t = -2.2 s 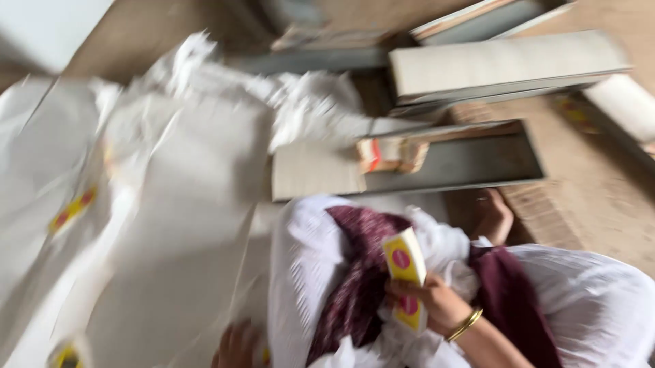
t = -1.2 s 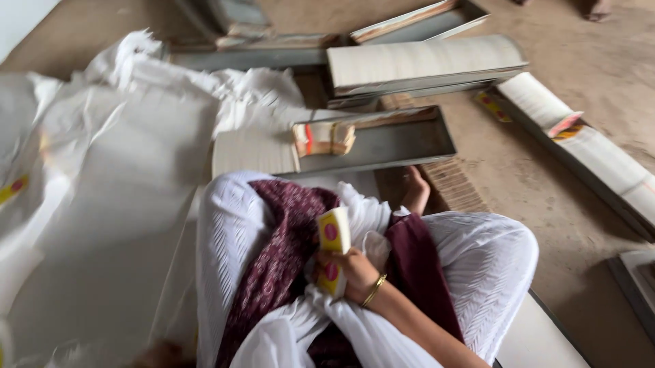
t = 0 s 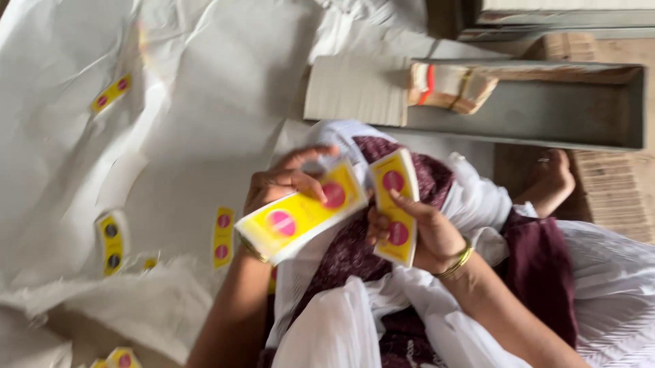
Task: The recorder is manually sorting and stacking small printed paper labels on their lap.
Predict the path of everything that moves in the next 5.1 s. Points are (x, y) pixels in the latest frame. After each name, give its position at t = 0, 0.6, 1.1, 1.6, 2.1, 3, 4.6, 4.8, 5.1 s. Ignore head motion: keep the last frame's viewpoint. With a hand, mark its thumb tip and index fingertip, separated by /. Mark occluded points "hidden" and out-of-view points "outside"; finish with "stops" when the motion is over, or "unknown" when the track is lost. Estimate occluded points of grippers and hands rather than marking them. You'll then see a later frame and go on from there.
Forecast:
thick stack of yellow and pink labels: (395, 208) (386, 199) (388, 238) (396, 231) (388, 236) (424, 225) hidden (425, 266) (384, 240)
thin stack of yellow and pink labels: (304, 210) (383, 189) hidden hidden hidden hidden hidden hidden hidden
yellow label with pink dots: (223, 236) (223, 236) (223, 236) (214, 216) (363, 264) hidden hidden hidden hidden
yellow label with pink dots: hidden hidden (266, 266) (266, 266) (266, 266) (266, 266) (288, 255) (273, 244) (348, 255)
left hand: (320, 180)/(328, 181) (408, 251)/(400, 255) (341, 188)/(336, 162) (209, 230)/(192, 210) (367, 231)/(363, 233) outside (302, 258)/(281, 231) (283, 236)/(276, 228) (371, 298)/(359, 296)
right hand: (396, 193)/(375, 196) (411, 196)/(379, 200) (374, 243)/(364, 227) (393, 221)/(369, 212) (404, 202)/(363, 215) (414, 228)/(403, 207) unknown

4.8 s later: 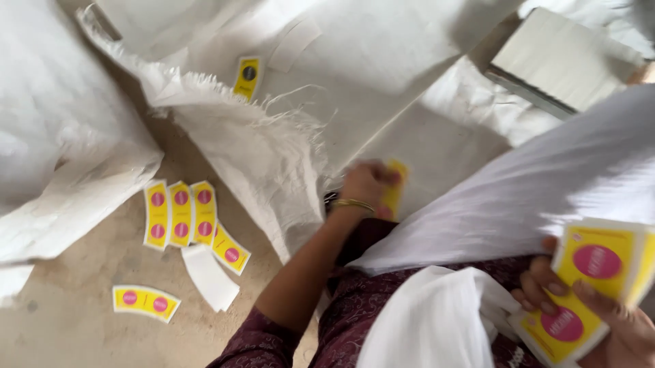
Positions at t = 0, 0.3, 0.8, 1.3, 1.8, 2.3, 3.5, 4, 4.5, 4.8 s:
thick stack of yellow and pink labels: (581, 291) (540, 243) (554, 268) (536, 262) (555, 245) (552, 256) (541, 233) (536, 243) outside outside
yellow label with pink dots: (392, 187) (564, 235) (593, 249) (586, 304) hidden hidden hidden hidden hidden hidden
curved yellow label with pink dots: (157, 215) (157, 215) (157, 215) (157, 215) (157, 215) (157, 215) (147, 211) (139, 214) (531, 132) outside
curved yellow label with pink dots: (180, 214) (180, 214) (180, 214) (180, 214) (180, 214) (180, 214) (180, 214) (164, 221) (603, 156) outside
curved yellow label with pink dots: (204, 213) (204, 213) (204, 213) (204, 213) (204, 213) (204, 213) (204, 213) (190, 218) hidden hidden
left hand: (391, 187)/(388, 175) (551, 290)/(534, 281) (566, 245)/(614, 205) (563, 251)/(568, 250) (622, 182)/outside (578, 196)/(590, 175) (161, 220)/(123, 213) (148, 222)/(128, 222) (535, 149)/(527, 134) outside
right hand: outside/(595, 262) (570, 225)/(526, 212) (597, 262)/(537, 232) (584, 261)/(516, 237) (554, 257)/(529, 222) (540, 259)/(521, 232) (522, 230)/(521, 212) (522, 240)/(519, 215) outside outside

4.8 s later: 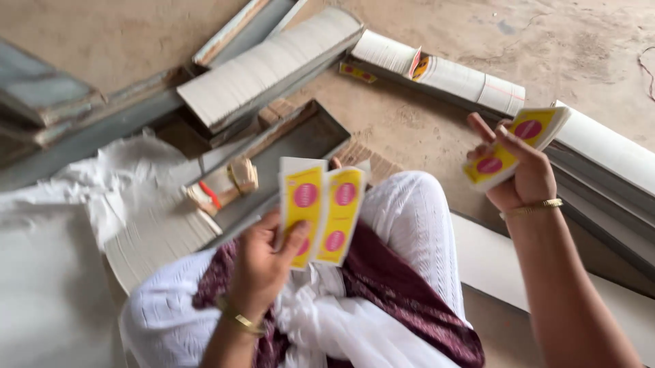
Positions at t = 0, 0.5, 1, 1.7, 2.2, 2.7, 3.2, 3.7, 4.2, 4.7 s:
thick stack of yellow and pink labels: (514, 146) (392, 237) (389, 232) (385, 245) (396, 259) (406, 255) (400, 146) (451, 209) (446, 219) (412, 247)
curved yellow label with pink dots: (302, 213) (346, 235) (333, 236) (324, 270) (321, 265) (326, 257) (331, 249) stops
curved yellow label with pink dots: (341, 217) (381, 242) (383, 242) (373, 261) (392, 262) (384, 268) (346, 186) (330, 244) (401, 248) (411, 254)
curved yellow label with pink dots: hidden hidden hidden hidden hidden hidden (374, 167) (415, 227) (420, 248) (393, 286)
left hand: (307, 227)/(314, 216) (281, 225)/(289, 213) (270, 197)/(265, 166) (325, 253)/(322, 252) (344, 264)/(337, 240) (374, 228)/(372, 221) (322, 147)/(328, 149) (320, 216)/(322, 209) (385, 198)/(385, 195) (401, 200)/(402, 193)
right hand: (499, 137)/(502, 127) (369, 243)/(364, 225) (369, 244)/(359, 226) (364, 251)/(361, 239) (383, 263)/(382, 258) (393, 268)/(389, 256) (384, 159)/(383, 143) (426, 217)/(424, 201) (418, 235)/(418, 210) (401, 245)/(385, 244)

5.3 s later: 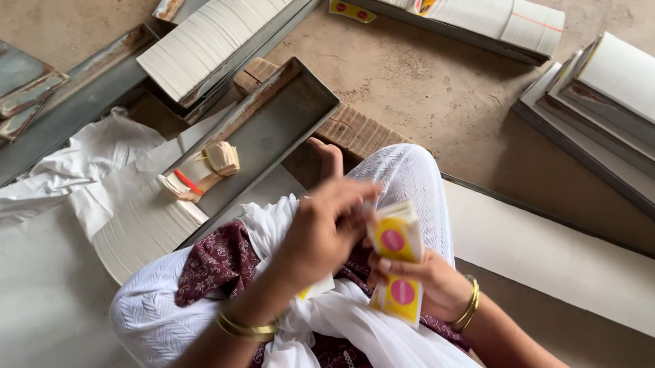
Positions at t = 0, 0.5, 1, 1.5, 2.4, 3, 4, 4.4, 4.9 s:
thick stack of yellow and pink labels: (397, 264) (391, 271) (413, 226) (388, 273) (402, 285) (416, 198) (413, 201) (417, 203) (409, 197)
left hand: (366, 215)/(377, 186) (365, 233)/(374, 227) (381, 182)/(385, 149) (376, 242)/(379, 218) (360, 256)/(379, 246) (390, 197)/(406, 174) (388, 200)/(401, 187) (395, 199)/(406, 184) (192, 157)/(192, 153)
right hand: (385, 265)/(371, 245) (380, 250)/(368, 260) (396, 216)/(393, 210) (370, 281)/(361, 266) (376, 295)/(373, 293) (423, 207)/(430, 190) (427, 216)/(432, 191) (432, 211)/(436, 194) (417, 211)/(421, 191)

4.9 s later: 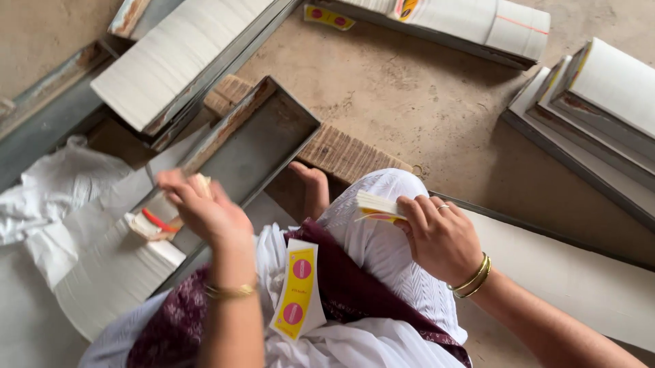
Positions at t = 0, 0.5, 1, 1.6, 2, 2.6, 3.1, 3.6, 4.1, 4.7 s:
thick stack of yellow and pink labels: (391, 210) (393, 210) (398, 206) (390, 211) (401, 216) (391, 223) (415, 214) (431, 240) (423, 250) (418, 253)
curved yellow label with pink dots: (297, 290) (297, 290) (297, 290) (297, 290) (297, 290) (297, 290) (297, 290) (297, 290) (338, 286) (405, 257)
left hand: (164, 186)/(165, 179) (376, 222)/(376, 204) (371, 230)/(376, 226) (379, 208)/(373, 192) (364, 208)/(370, 192) (371, 215)/(383, 203) (329, 203)/(328, 184) (293, 308)/(277, 277) (308, 278)/(308, 264) (380, 261)/(381, 255)
right hand: (399, 223)/(402, 203) (405, 223)/(408, 204) (406, 222)/(411, 200) (403, 227)/(402, 202) (437, 236)/(444, 198) (407, 230)/(415, 211) (413, 234)/(436, 229) (428, 226)/(416, 231) (422, 234)/(404, 240) (429, 243)/(403, 233)

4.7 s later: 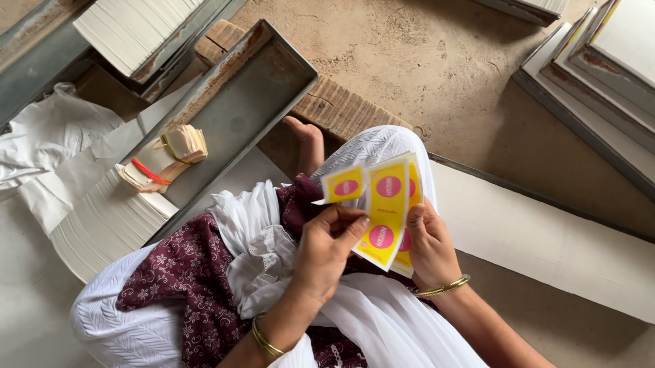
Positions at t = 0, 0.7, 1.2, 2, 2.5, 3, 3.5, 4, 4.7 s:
thick stack of yellow and pink labels: (404, 215) (396, 217) (378, 214) (314, 287) (277, 297) (292, 235) (283, 237) (259, 265) (241, 303)
left hand: (365, 220)/(367, 216) (342, 200)/(336, 183) (363, 201)/(355, 199) (277, 263)/(277, 238) (192, 327)/(174, 313) outside outside outside outside
right hand: (417, 205)/(392, 195) (391, 213)/(386, 198) (390, 211)/(377, 192) (318, 294)/(319, 275) (274, 319)/(265, 313) (284, 235)/(267, 230) (273, 220)/(260, 235) (268, 247)/(252, 253) (227, 310)/(216, 300)

